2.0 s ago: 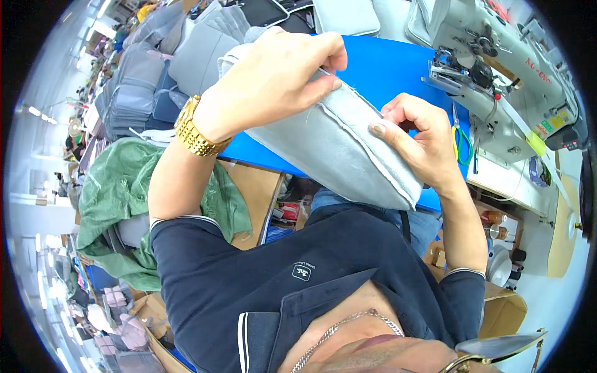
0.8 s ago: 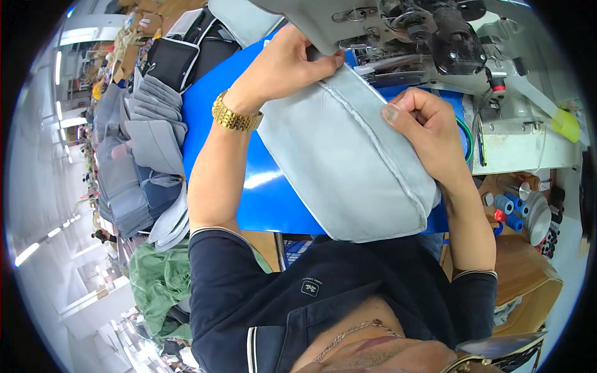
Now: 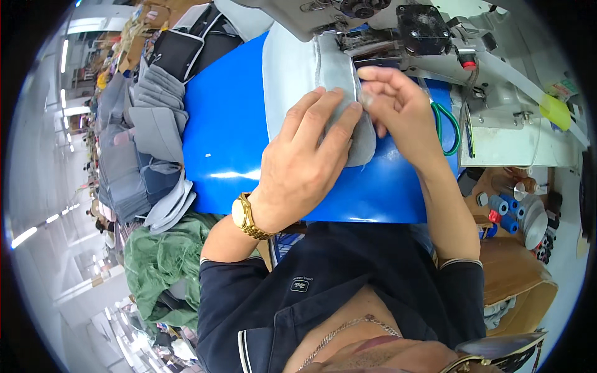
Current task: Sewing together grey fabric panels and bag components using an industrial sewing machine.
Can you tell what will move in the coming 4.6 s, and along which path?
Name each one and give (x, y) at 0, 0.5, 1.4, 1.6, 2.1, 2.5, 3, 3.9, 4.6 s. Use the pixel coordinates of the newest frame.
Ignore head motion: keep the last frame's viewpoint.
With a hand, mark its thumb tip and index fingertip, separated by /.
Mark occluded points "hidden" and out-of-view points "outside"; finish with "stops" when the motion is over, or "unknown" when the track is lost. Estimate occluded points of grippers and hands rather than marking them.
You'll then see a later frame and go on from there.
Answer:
light grey fabric pouch: (312, 84) (317, 83) (310, 67) (311, 66) (304, 64) (304, 60) (295, 55) (299, 122) (315, 111)
left hand: (345, 143)/(358, 109) (350, 118)/(363, 103) (313, 95)/(306, 92) (317, 108)/(302, 86) (318, 100)/(348, 62) (334, 111)/(342, 88) (338, 84)/(352, 67) (327, 61)/(309, 29) (378, 196)/(384, 147)
right hand: (361, 94)/(360, 80) (358, 118)/(352, 101) (342, 102)/(333, 88) (338, 106)/(327, 100) (346, 105)/(347, 111) (329, 102)/(335, 119) (331, 90)/(335, 108) (337, 77)/(340, 98) (357, 101)/(372, 113)

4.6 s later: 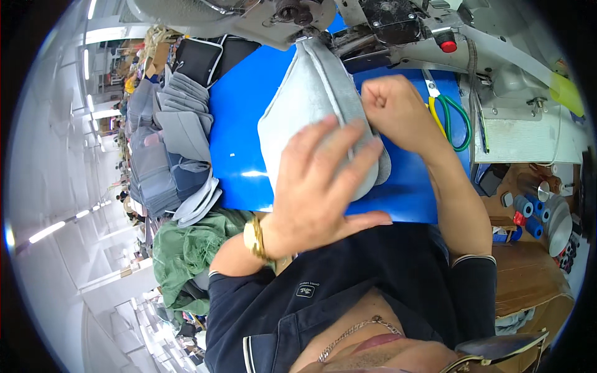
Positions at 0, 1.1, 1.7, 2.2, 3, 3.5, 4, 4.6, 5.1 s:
light grey fabric pouch: (317, 112) (307, 90) (295, 84) (283, 87) (296, 73) (277, 91) (302, 146) (329, 158) (347, 161)
left hand: (374, 195)/(374, 145) (345, 107)/(349, 90) (319, 114)/(306, 107) (314, 114)/(332, 78) (338, 101)/(342, 91) (344, 71)/(340, 62) (342, 73)/(333, 59) (314, 53)/(317, 40) (306, 44)/(314, 40)
right hand: (357, 99)/(375, 111) (357, 102)/(350, 114) (350, 87)/(370, 105) (324, 90)/(346, 106) (332, 101)/(324, 122) (335, 83)/(333, 106) (338, 79)/(341, 99) (342, 96)/(356, 111) (353, 108)/(368, 124)

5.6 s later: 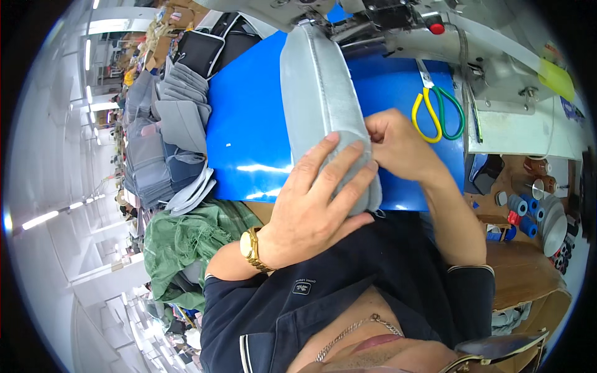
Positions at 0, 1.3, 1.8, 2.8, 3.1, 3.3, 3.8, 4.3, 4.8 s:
light grey fabric pouch: (326, 117) (310, 62) (305, 52) (314, 66) (315, 63) (316, 63) (312, 71) (307, 69) (303, 62)
left hand: (363, 221)/(375, 170) (335, 84)/(341, 64) (338, 71)/(333, 54) (319, 105)/(312, 96) (324, 101)/(316, 93) (326, 103)/(316, 96) (290, 81)/(282, 80) (333, 120)/(317, 108) (330, 75)/(314, 60)
right hand: (352, 147)/(358, 150) (349, 70)/(359, 87) (351, 75)/(361, 90) (327, 102)/(329, 87) (333, 104)/(331, 89) (335, 108)/(333, 92) (330, 112)/(326, 102) (352, 105)/(334, 104) (336, 114)/(341, 119)

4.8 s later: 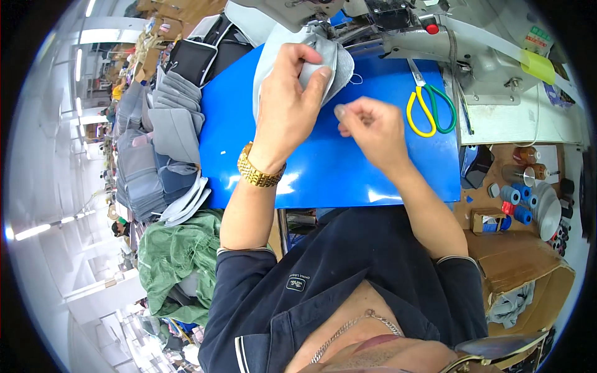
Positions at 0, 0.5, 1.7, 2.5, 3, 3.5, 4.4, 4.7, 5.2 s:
light grey fabric pouch: (303, 63) (304, 56) (290, 59) (325, 137) (311, 103) (315, 100) (285, 73) (296, 65) (277, 87)
left hand: (328, 76)/(313, 61) (309, 77)/(315, 60) (330, 76)/(337, 58) (332, 64)/(326, 62) (328, 150)/(323, 131) (340, 145)/(355, 116) (323, 65)/(328, 52) (320, 85)/(325, 69) (337, 69)/(336, 51)
right hand: (334, 113)/(338, 119) (327, 88)/(326, 103) (322, 80)/(325, 98) (341, 74)/(349, 92) (346, 122)/(357, 142) (357, 112)/(361, 133) (329, 90)/(344, 110) (326, 96)/(332, 114) (329, 81)/(318, 87)

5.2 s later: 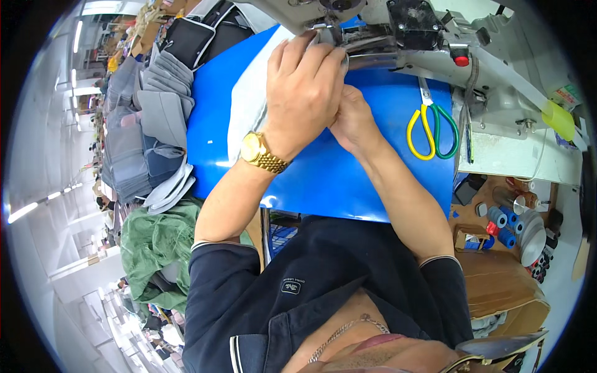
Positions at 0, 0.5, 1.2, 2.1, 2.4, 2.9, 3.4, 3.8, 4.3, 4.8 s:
light grey fabric pouch: (271, 89) (275, 80) (321, 161) (328, 143) (335, 136) (339, 129) (321, 110) (315, 82) (300, 59) (310, 56)
left hand: (340, 75)/(342, 55) (321, 75)/(333, 60) (336, 63)/(327, 53) (319, 40)/(306, 49) (328, 61)/(310, 52) (326, 56)/(310, 48) (350, 157)/(354, 124) (337, 95)/(338, 77) (328, 46)/(327, 33) (388, 94)/(345, 46)
right hand: (329, 86)/(316, 92) (322, 75)/(311, 96) (335, 67)/(338, 91) (347, 86)/(355, 109) (349, 85)/(358, 106) (442, 58)/(436, 80) (368, 118)/(370, 136) (359, 75)/(359, 93) (553, 109)/(545, 95) unknown

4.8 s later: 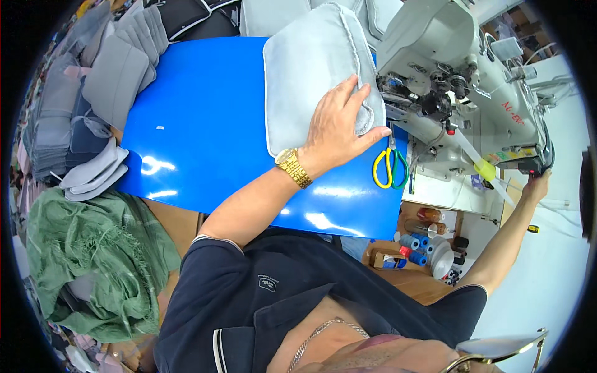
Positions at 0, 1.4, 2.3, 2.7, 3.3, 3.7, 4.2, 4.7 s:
light grey fabric pouch: (319, 79) (305, 59) (215, 72) (307, 15) stops
left hand: (384, 133)/(367, 88) (323, 104)/(343, 88) (151, 70)/(151, 60) (271, 58)/(270, 54) (358, 83)/(356, 74) (348, 75)/(347, 75) (320, 117)/(322, 106) (305, 114)/(306, 109)
right hand: (548, 170)/(543, 163) (550, 172)/(545, 161) (373, 190)/(372, 186) (371, 193)/(371, 189) (366, 190)/(368, 187) (365, 188)/(366, 185) (446, 250)/(451, 242) (413, 298)/(413, 299)

